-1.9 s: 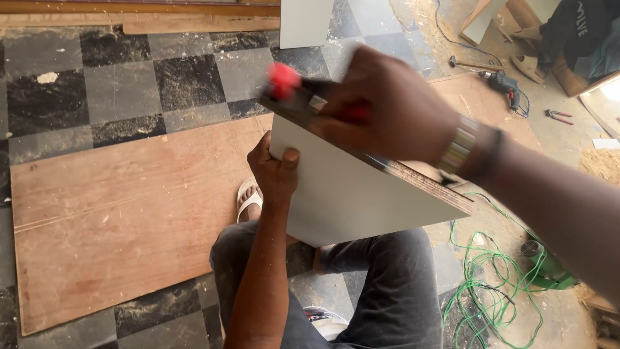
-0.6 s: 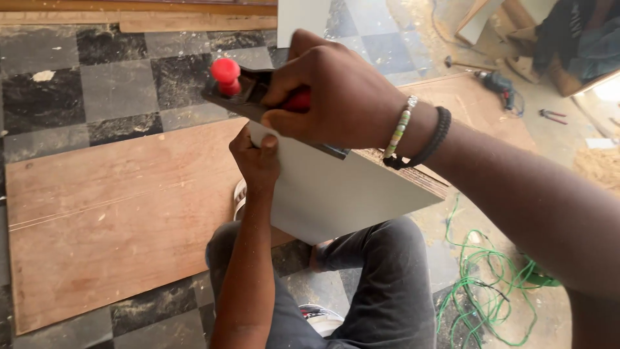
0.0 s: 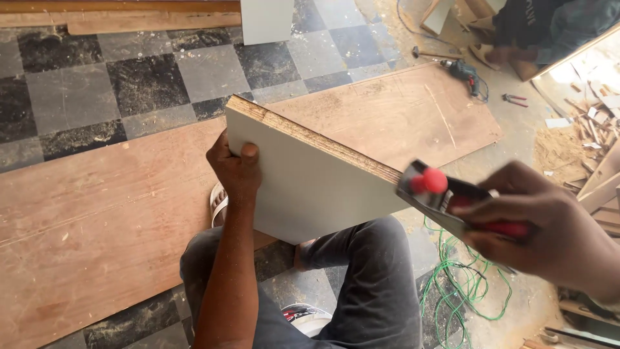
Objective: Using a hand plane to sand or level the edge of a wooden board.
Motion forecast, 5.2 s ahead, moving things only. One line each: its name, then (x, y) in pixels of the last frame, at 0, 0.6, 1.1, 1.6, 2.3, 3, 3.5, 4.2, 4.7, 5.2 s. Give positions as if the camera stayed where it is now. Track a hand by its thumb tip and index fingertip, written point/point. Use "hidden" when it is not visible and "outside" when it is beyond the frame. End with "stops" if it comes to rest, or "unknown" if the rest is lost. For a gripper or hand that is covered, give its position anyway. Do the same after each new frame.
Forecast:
hand plane with red knob and handle: (470, 213) (351, 151) (387, 147) (397, 166) (281, 109) (356, 137) (393, 167) (315, 118) (453, 187) (288, 106)
white laminated wooden board: (310, 180) (312, 181) (311, 174) (308, 176) (311, 179) (316, 177) (310, 178) (306, 173) stops
left hand: (254, 148)/(250, 144) (257, 143)/(255, 131) (256, 141)/(252, 140) (255, 145)/(253, 142) (251, 140)/(251, 135) (270, 138)/(257, 134) (251, 141)/(251, 135) (241, 131)/(244, 123) (248, 136)/(250, 138) (241, 129)/(241, 116)
right hand: (463, 239)/(452, 212) (364, 182)/(356, 156) (392, 177)/(387, 155) (407, 197)/(390, 170) (288, 140)/(288, 117) (368, 165)/(357, 139) (401, 191)/(389, 165) (325, 142)/(321, 122) (458, 216)/(447, 188) (305, 132)/(300, 114)

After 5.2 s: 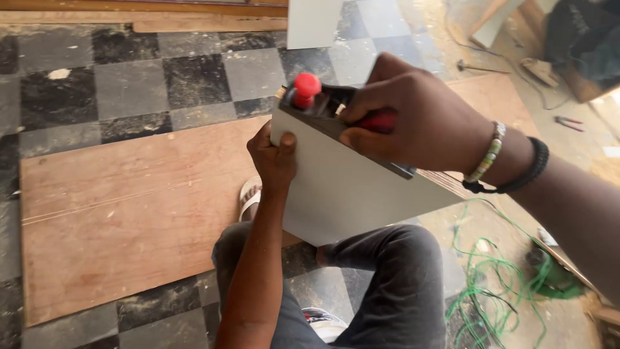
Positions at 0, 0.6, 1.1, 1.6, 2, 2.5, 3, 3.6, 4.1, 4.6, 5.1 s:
hand plane with red knob and handle: (341, 120) (417, 166) (291, 104) (484, 217) (255, 78) (484, 217) (314, 98) (444, 202) (337, 124) (331, 127) (464, 202)
left hand: (290, 136)/(288, 122) (299, 142)/(295, 139) (294, 146)/(292, 135) (295, 144)/(294, 140) (293, 144)/(291, 142) (295, 149)/(292, 148) (305, 142)/(295, 140) (292, 150)/(294, 140) (295, 143)/(293, 137) (293, 139)/(291, 133) (295, 148)/(296, 144)
right hand: (355, 147)/(352, 128) (425, 195)/(415, 172) (305, 128)/(299, 108) (495, 251)/(482, 220) (264, 98)/(267, 79) (494, 247)/(473, 215) (316, 126)/(323, 117) (457, 231)/(436, 202) (347, 156)/(342, 134) (344, 149)/(337, 129) (460, 235)/(447, 204)

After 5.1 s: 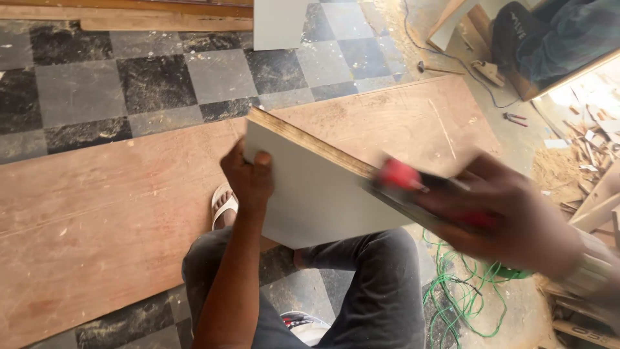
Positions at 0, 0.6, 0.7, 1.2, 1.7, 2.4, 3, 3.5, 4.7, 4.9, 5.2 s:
hand plane with red knob and handle: (436, 204) (226, 110) (293, 143) (428, 190) (276, 132) (363, 148) (373, 175) (354, 148) (305, 118) (253, 89) (384, 178)
white laminated wooden board: (315, 188) (317, 193) (315, 202) (318, 186) (323, 200) (315, 184) (313, 189) (315, 179) (320, 183) (316, 184) (318, 189)
left hand: (269, 160)/(268, 154) (258, 158)/(257, 150) (257, 157)/(258, 146) (277, 155)/(268, 156) (265, 151)/(261, 145) (263, 149)/(261, 144) (258, 151)/(259, 143) (266, 141)/(261, 141) (264, 142)/(263, 135) (256, 143)/(259, 136) (260, 147)/(261, 140)
right hand: (434, 235)/(421, 206) (239, 140)/(234, 118) (305, 170)/(295, 149) (439, 227)/(415, 193) (298, 165)/(283, 139) (368, 175)/(359, 151) (385, 201)/(369, 174) (363, 175)/(349, 152) (319, 144)/(311, 122) (263, 108)/(261, 91) (393, 203)/(377, 177)

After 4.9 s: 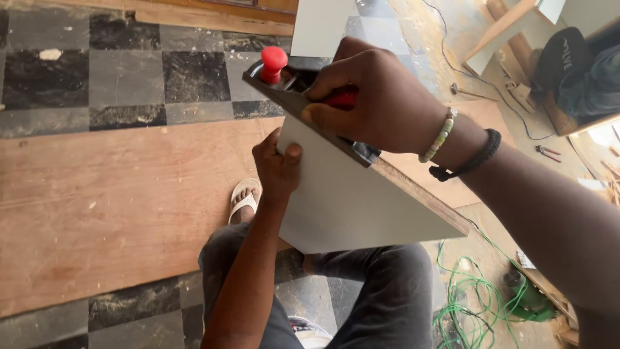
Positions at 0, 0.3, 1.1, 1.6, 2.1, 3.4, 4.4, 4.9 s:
hand plane with red knob and handle: (310, 101) (424, 203) (296, 81) (502, 254) (297, 103) (403, 236) (409, 224) (408, 225)
white laminated wooden board: (349, 198) (350, 202) (354, 191) (353, 194) (345, 194) (323, 192) (378, 202) (364, 186)
left hand: (299, 150)/(298, 143) (301, 155)/(300, 147) (302, 148)/(300, 143) (305, 149)/(301, 148) (289, 142)/(292, 133) (279, 135)/(281, 137) (452, 264)/(447, 229) (432, 241)/(425, 222)
right hand: (317, 120)/(317, 103) (431, 230)/(418, 201) (301, 97)/(304, 83) (510, 282)/(496, 253) (303, 126)/(303, 108) (433, 224)/(397, 217) (425, 221)/(397, 212) (423, 222)/(397, 215)

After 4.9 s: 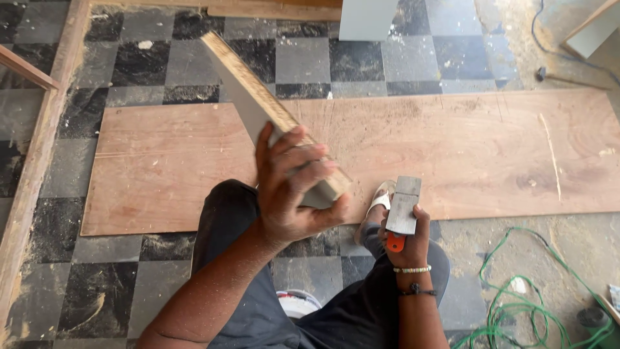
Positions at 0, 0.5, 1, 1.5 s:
white laminated wooden board: (268, 124) (249, 164) (267, 159) (276, 164)
left hand: (353, 197)/(332, 169) (327, 266)/(300, 234) (345, 255)/(329, 226) (352, 254)/(329, 247)
right hand: (418, 206)/(394, 198) (410, 205)/(390, 200) (407, 206)/(388, 203) (403, 205)/(382, 201)

